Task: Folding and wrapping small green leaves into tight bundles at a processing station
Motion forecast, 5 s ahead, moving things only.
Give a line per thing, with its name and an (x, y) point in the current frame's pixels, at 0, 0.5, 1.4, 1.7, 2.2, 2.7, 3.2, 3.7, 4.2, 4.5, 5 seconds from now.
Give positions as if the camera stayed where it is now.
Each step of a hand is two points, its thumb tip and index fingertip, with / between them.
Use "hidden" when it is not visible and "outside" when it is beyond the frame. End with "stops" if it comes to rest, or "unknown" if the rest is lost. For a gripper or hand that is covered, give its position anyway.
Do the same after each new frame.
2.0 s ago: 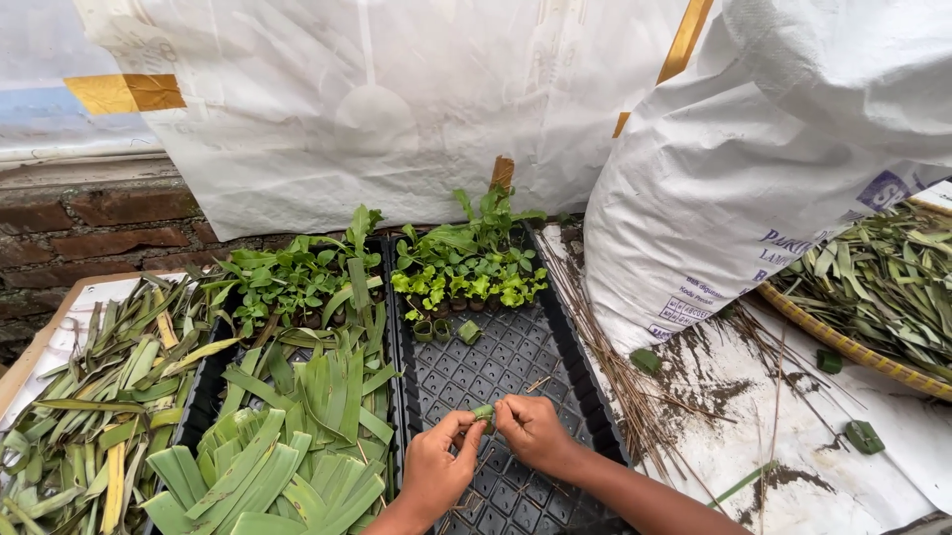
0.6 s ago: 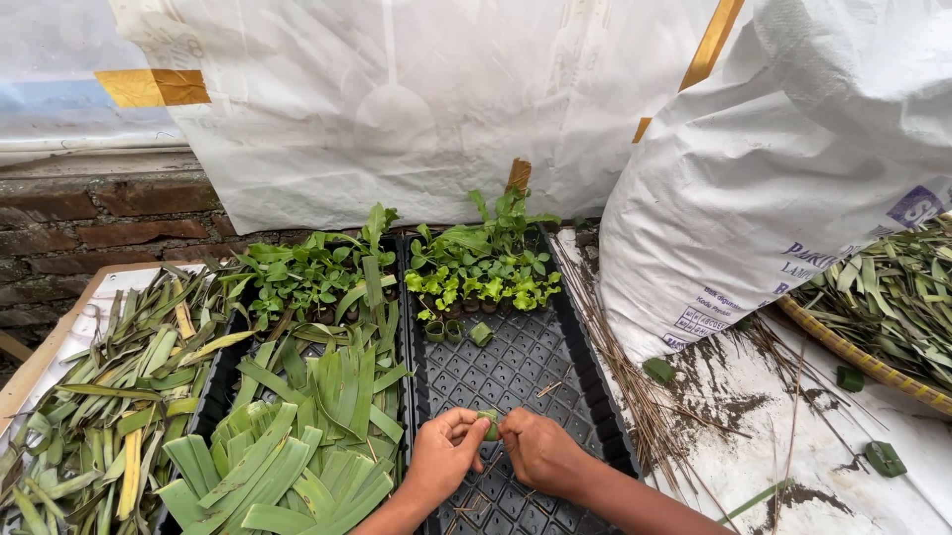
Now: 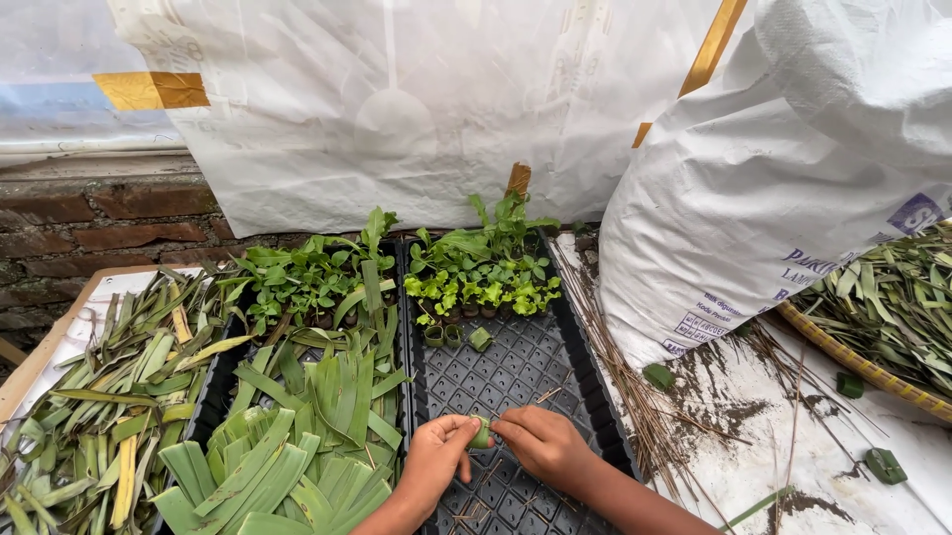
small rolled green leaf: (479, 432) (486, 428) (489, 430) (490, 433) (491, 426) (487, 418) (493, 422) (498, 429) (496, 429) (492, 428) (492, 421)
left hand: (477, 419)/(486, 432) (483, 426)/(491, 434) (486, 427)/(490, 437) (487, 430)/(489, 439) (490, 439)/(490, 438) (482, 433)/(484, 435) (477, 433)/(488, 431) (478, 439)/(489, 442) (489, 438)/(492, 444) stops
right hand: (499, 431)/(495, 425) (510, 426)/(498, 425) (501, 441)/(501, 433) (509, 424)/(504, 430) (513, 431)/(501, 410) (499, 422)/(492, 436) (500, 437)/(495, 453) (498, 464)/(503, 464) (502, 451)/(519, 452) (492, 453)/(501, 451) (498, 442)/(499, 451)

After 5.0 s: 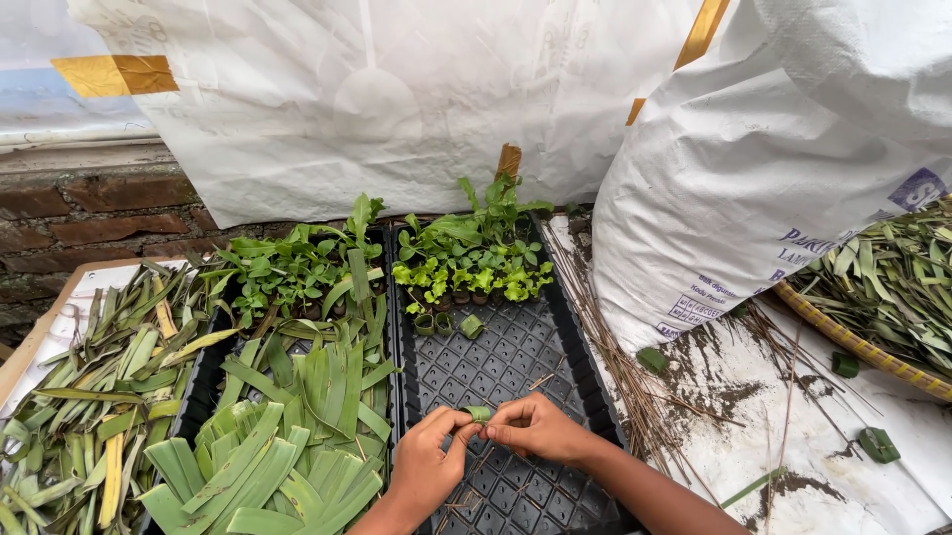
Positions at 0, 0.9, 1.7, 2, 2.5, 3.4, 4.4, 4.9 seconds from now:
small rolled green leaf: (479, 413) (476, 410) (483, 414) (483, 415) (492, 345) (465, 306) stops
green leaf strip: hidden hidden hidden hidden hidden hidden (326, 351) (403, 365)
left hand: (472, 425)/(476, 429) (466, 412)/(478, 407) (476, 422)/(486, 417) (477, 425)/(483, 419) (495, 448)/(496, 431) (413, 397)/(420, 382) (335, 389)/(318, 376) (407, 414)/(406, 415)
right hand: (486, 433)/(487, 442) (480, 420)/(485, 420) (486, 421)/(481, 418) (484, 427)/(480, 425) (494, 352)/(494, 349) (461, 369)/(461, 367) (483, 433)/(478, 403) (438, 385)/(421, 360)

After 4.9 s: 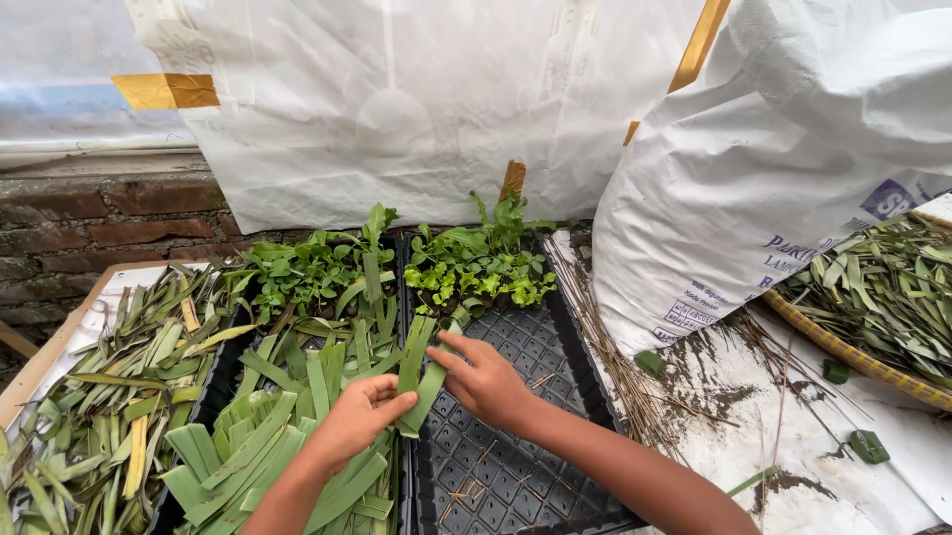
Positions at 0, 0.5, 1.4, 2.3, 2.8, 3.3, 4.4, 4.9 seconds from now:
green leaf strip: (415, 354) (334, 338) (463, 371) (451, 354) (445, 365) (440, 367) (462, 368) (464, 373)
green leaf strip: (430, 386) (382, 365) stops
left hand: (418, 398)/(417, 400) (353, 377)/(365, 360) (460, 387)/(470, 377) (467, 392)/(472, 395) (461, 372)/(478, 389) (460, 383)/(469, 377) (460, 385)/(480, 386) (466, 396)/(481, 388)
right hand: (447, 374)/(432, 349) (415, 388)/(378, 376) (482, 396)/(473, 401) (463, 378)/(460, 371) (468, 387)/(466, 390) (483, 380)/(475, 385) (477, 385)/(470, 370) (473, 390)/(467, 373)

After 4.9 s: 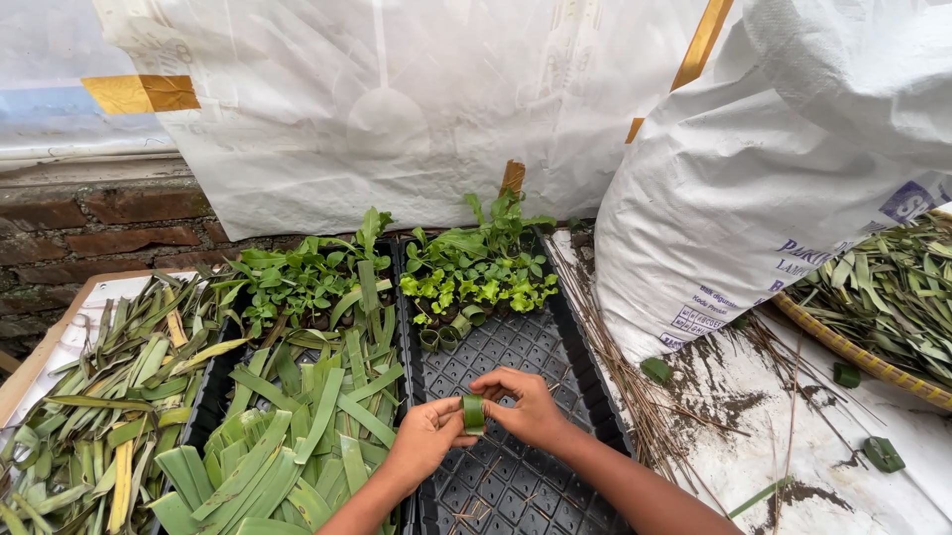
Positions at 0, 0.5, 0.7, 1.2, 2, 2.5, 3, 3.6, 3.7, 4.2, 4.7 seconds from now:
green leaf strip: (473, 413) (479, 410) (477, 415) (468, 414) (473, 408) (400, 412) (316, 418) stops
left hand: (469, 413)/(484, 403) (471, 409)/(485, 408) (479, 418)/(488, 411) (467, 405)/(478, 410) (462, 414)/(463, 383) (284, 414)/(247, 356) (335, 425)/(328, 404) (350, 484)/(317, 435) (341, 456)/(326, 418) (469, 371)/(476, 361) (474, 406)/(486, 384)
right hand: (477, 406)/(470, 389) (479, 402)/(471, 399) (478, 405)/(471, 401) (473, 406)/(465, 399) (477, 410)/(482, 385) (476, 393)/(473, 380) (473, 409)/(467, 401) (472, 417)/(467, 411) (471, 421)/(466, 413) (477, 435)/(483, 447) (487, 413)/(488, 423)

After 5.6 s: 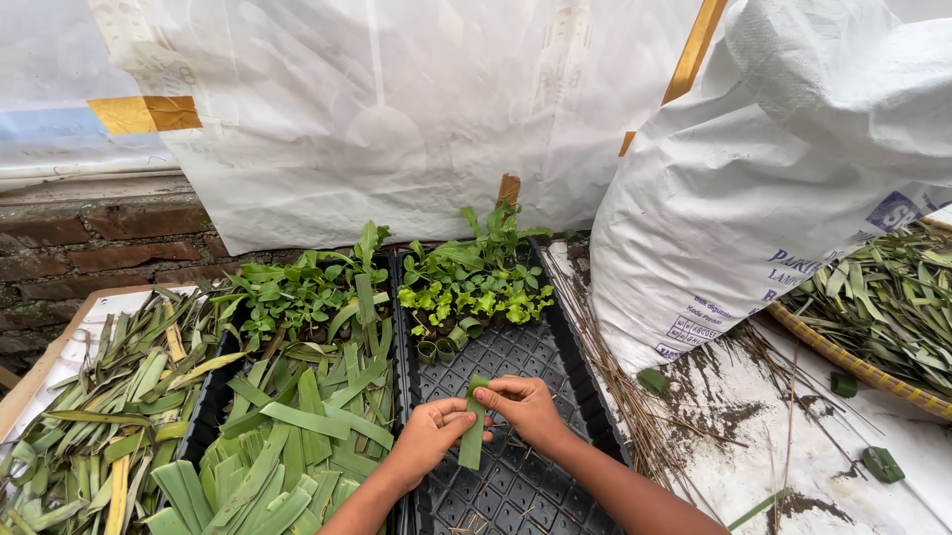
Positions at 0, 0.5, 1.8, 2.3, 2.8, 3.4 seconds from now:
green leaf strip: (474, 421) (463, 424) (463, 416) (471, 400) stops
left hand: (476, 414)/(486, 413) (460, 396)/(477, 403) (459, 399)/(470, 393) (462, 405)/(468, 387) (449, 389)/(455, 380) (463, 388)/(480, 388)
right hand: (477, 397)/(474, 394) (476, 404)/(471, 396) (466, 416)/(468, 417) (473, 393)/(479, 399) (475, 397)/(472, 390) (481, 389)/(476, 384)

